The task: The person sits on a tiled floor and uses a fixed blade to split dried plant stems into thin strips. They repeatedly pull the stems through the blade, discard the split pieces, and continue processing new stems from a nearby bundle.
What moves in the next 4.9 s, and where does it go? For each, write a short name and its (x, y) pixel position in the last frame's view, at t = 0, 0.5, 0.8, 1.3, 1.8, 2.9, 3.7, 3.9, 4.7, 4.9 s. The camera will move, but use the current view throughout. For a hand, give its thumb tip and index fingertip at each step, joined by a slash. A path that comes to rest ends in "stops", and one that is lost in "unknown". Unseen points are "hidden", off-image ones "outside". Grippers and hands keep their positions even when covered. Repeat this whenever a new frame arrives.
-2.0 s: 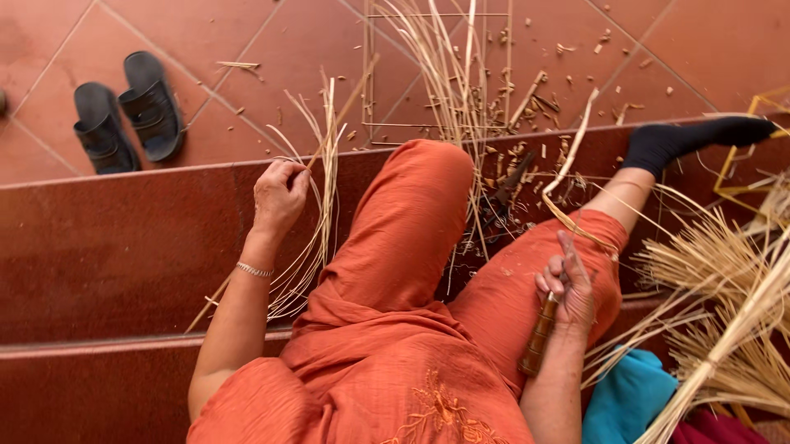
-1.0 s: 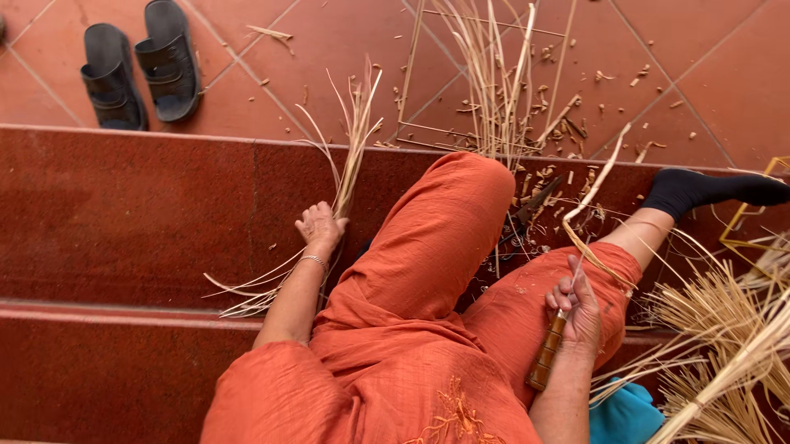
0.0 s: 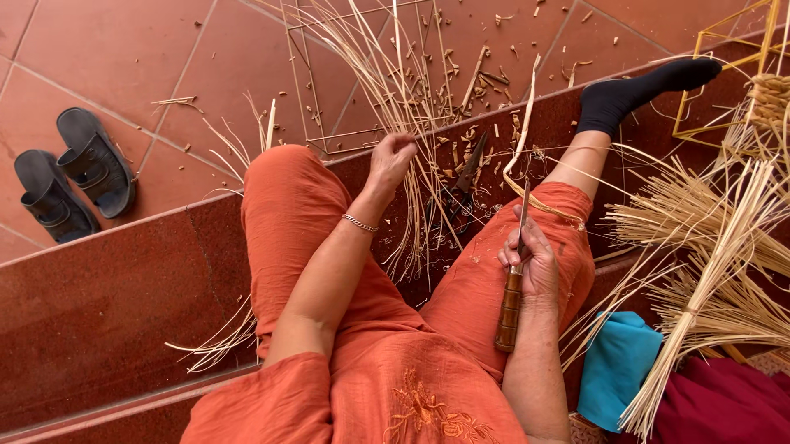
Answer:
wooden-handled knife: (515, 271) (516, 274) (515, 271) (514, 264) (513, 260) (479, 180) (506, 187) (519, 187) (555, 188) (513, 194)
long dried plant stem: hidden hidden hidden (404, 115) (412, 129) (556, 81) (443, 145) (445, 148) (413, 142) (423, 145)
left hand: (421, 137)/(419, 121) (414, 171)/(414, 164) (400, 166)/(404, 157) (418, 182)/(418, 176) (441, 202)/(442, 205) (454, 118)/(457, 108) (432, 154)/(430, 150) (430, 153)/(430, 149) (389, 150)/(392, 143) (415, 156)/(420, 148)
right hand: (524, 222)/(514, 200) (527, 222)/(518, 201) (526, 221)/(517, 200) (523, 213)/(513, 193) (523, 207)/(510, 190) (481, 136)/(474, 110) (516, 150)/(513, 135) (529, 150)/(528, 136) (575, 152)/(580, 135) (518, 154)/(520, 145)

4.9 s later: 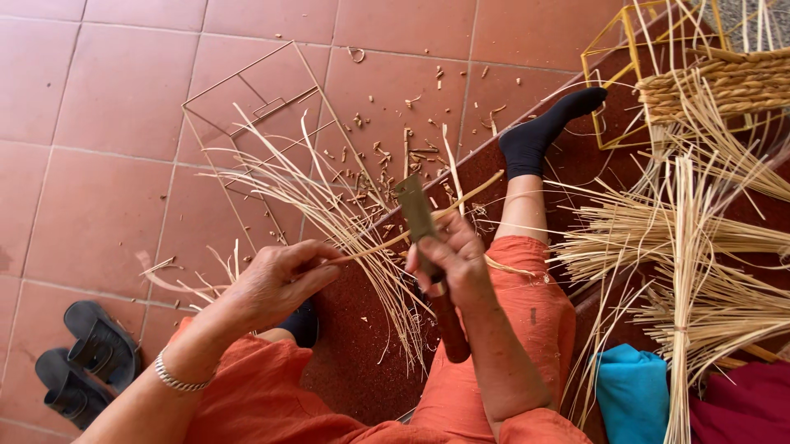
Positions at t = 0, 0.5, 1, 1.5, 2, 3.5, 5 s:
wooden-handled knife: (434, 274) (444, 268) (476, 253) (461, 260) (409, 294) (401, 294) (404, 312)
long dried plant stem: (336, 260) (327, 264) (229, 264) (212, 267) (251, 276) (263, 236) (273, 250)
left hand: (332, 272)/(338, 260) (340, 269)/(349, 260) (322, 243)/(319, 234) (313, 233)/(315, 228) (352, 243)/(354, 238) (356, 270)/(357, 257) (362, 298)/(362, 285)
right hand: (426, 237)/(425, 228) (441, 237)/(439, 221) (490, 219)/(472, 177) (468, 228)/(459, 178) (407, 258)/(382, 215) (419, 268)/(372, 251) (424, 296)/(377, 283)

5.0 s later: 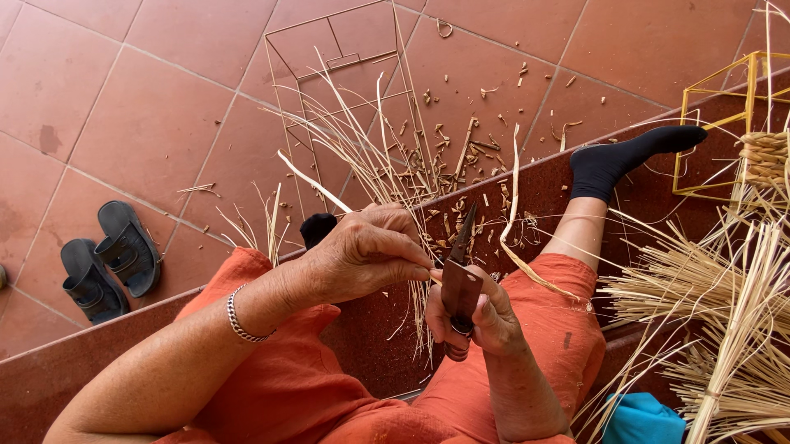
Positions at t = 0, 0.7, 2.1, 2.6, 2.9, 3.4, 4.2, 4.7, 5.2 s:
wooden-handled knife: (459, 308) (459, 302) (471, 293) (467, 299) (467, 300) (466, 303) (463, 307) (455, 306) (470, 300)
long dried plant stem: (346, 210) (349, 213) (280, 257) (290, 263) (280, 270) (290, 265) (291, 271) (284, 279) (291, 273)
left hand: (424, 282)/(426, 269) (432, 288)/(433, 270) (432, 257)/(433, 249) (435, 251)/(435, 241) (434, 250)/(435, 243) (435, 248)/(427, 244) (437, 252)/(426, 246) (436, 257)/(426, 253) (427, 254)/(431, 241)
right hand: (484, 297)/(438, 271) (480, 293)/(441, 272) (503, 271)/(449, 242) (502, 264)/(452, 232) (497, 261)/(453, 234) (499, 259)/(450, 232) (493, 262)/(448, 234) (487, 265)/(442, 245) (501, 258)/(455, 234)

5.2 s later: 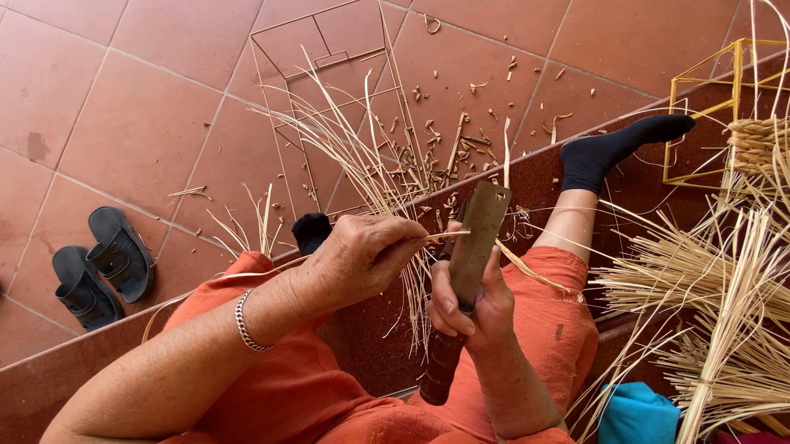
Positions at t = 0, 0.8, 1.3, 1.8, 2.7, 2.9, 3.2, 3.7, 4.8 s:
wooden-handled knife: (464, 291) (455, 293) (444, 294) (463, 288) (439, 293) (447, 289) (452, 289) (449, 294) (519, 400)
long dried plant stem: (284, 265) (282, 262) (281, 263) (280, 270) (286, 264) (286, 270) (287, 267) (296, 267) (363, 368)
left hand: (421, 245)/(425, 233) (415, 249)/(412, 244) (417, 251)/(412, 243) (419, 246)/(414, 239) (419, 257)/(412, 247) (420, 254)/(415, 243) (418, 250)/(412, 246) (418, 259)/(417, 251) (411, 421)/(411, 398)
right hand: (495, 249)/(448, 225) (480, 247)/(433, 236) (473, 246)/(425, 236) (489, 241)/(439, 230) (473, 249)/(422, 243) (481, 249)/(430, 239) (487, 246)/(428, 237) (478, 254)/(429, 254) (545, 415)/outside

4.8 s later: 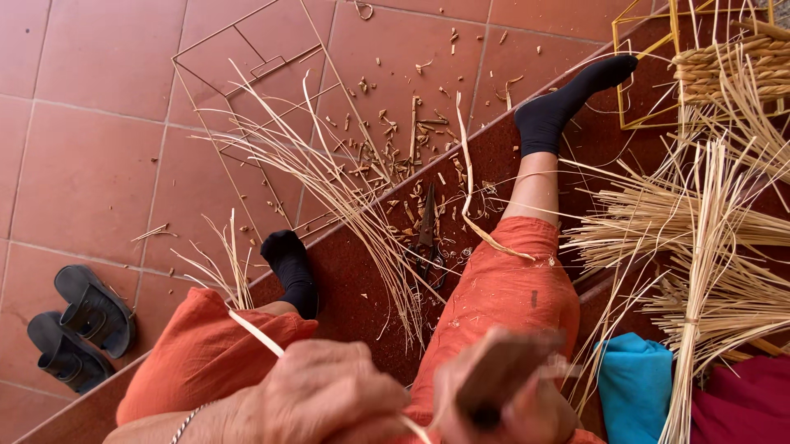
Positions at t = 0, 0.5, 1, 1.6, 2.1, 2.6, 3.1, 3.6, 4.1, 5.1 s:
wooden-handled knife: (500, 376) (507, 250) (502, 218) (422, 284) (436, 275) (449, 277) (446, 257) (437, 216) (445, 205) (419, 221)
long dried plant stem: (333, 382) (393, 305) (382, 256) (391, 252) (391, 231) (390, 227) (393, 230) (389, 213) (399, 191) (399, 188)
left hand: (388, 428)/(383, 404) (395, 318)/(387, 311) (374, 265)/(371, 259) (387, 255)/(370, 247) (374, 235)/(363, 233) (377, 230)/(368, 226) (379, 237)/(370, 233) (377, 218)/(369, 217) (387, 196)/(379, 197) (395, 194)/(380, 197)
right hand: (526, 387)/(481, 430) (549, 212)/(498, 205) (537, 172)/(501, 163) (439, 245)/(393, 246) (459, 229)/(401, 219) (474, 233)/(406, 216) (471, 237)/(430, 214) (457, 179)/(424, 170) (465, 149)/(433, 144) (437, 185)/(397, 180)

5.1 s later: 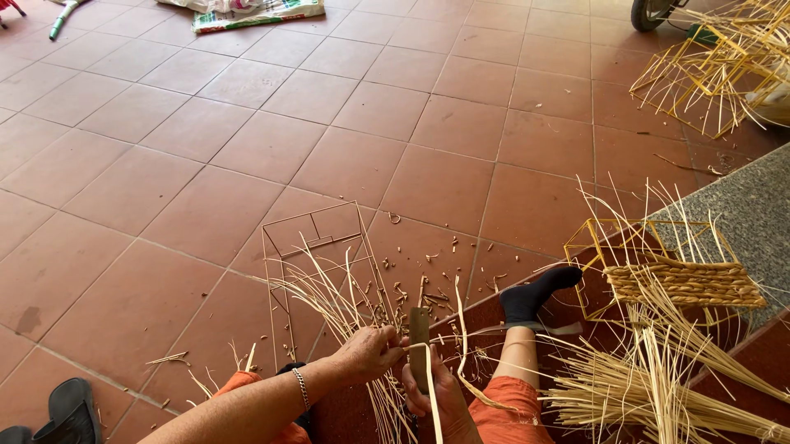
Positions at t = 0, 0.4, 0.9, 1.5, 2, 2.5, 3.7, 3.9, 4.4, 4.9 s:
wooden-handled knife: (421, 376) (414, 365) (402, 373) (427, 372) (429, 391) (409, 402) (435, 399) (442, 399) (472, 338) (436, 377)
long dried plant stem: (407, 345) (401, 346) (395, 347) (403, 340) (405, 336) (410, 336) (436, 342) (414, 260) (369, 242) (384, 316)
left hand: (404, 350)/(392, 352) (396, 351)/(390, 355) (394, 358)/(390, 358) (393, 332)/(395, 337) (386, 327)/(389, 330) (395, 346)/(390, 352) (402, 355)/(395, 362) (373, 318)/(377, 320) (340, 286)/(343, 289) (372, 333)/(374, 333)
right hand: (437, 347)/(407, 339) (425, 336)/(398, 333) (404, 329)/(376, 329) (424, 318)/(392, 316) (443, 335)/(401, 332) (415, 345)/(394, 351) (438, 355)/(432, 349) (442, 351)/(426, 351) (491, 299)/(467, 297) (439, 344)/(427, 327)

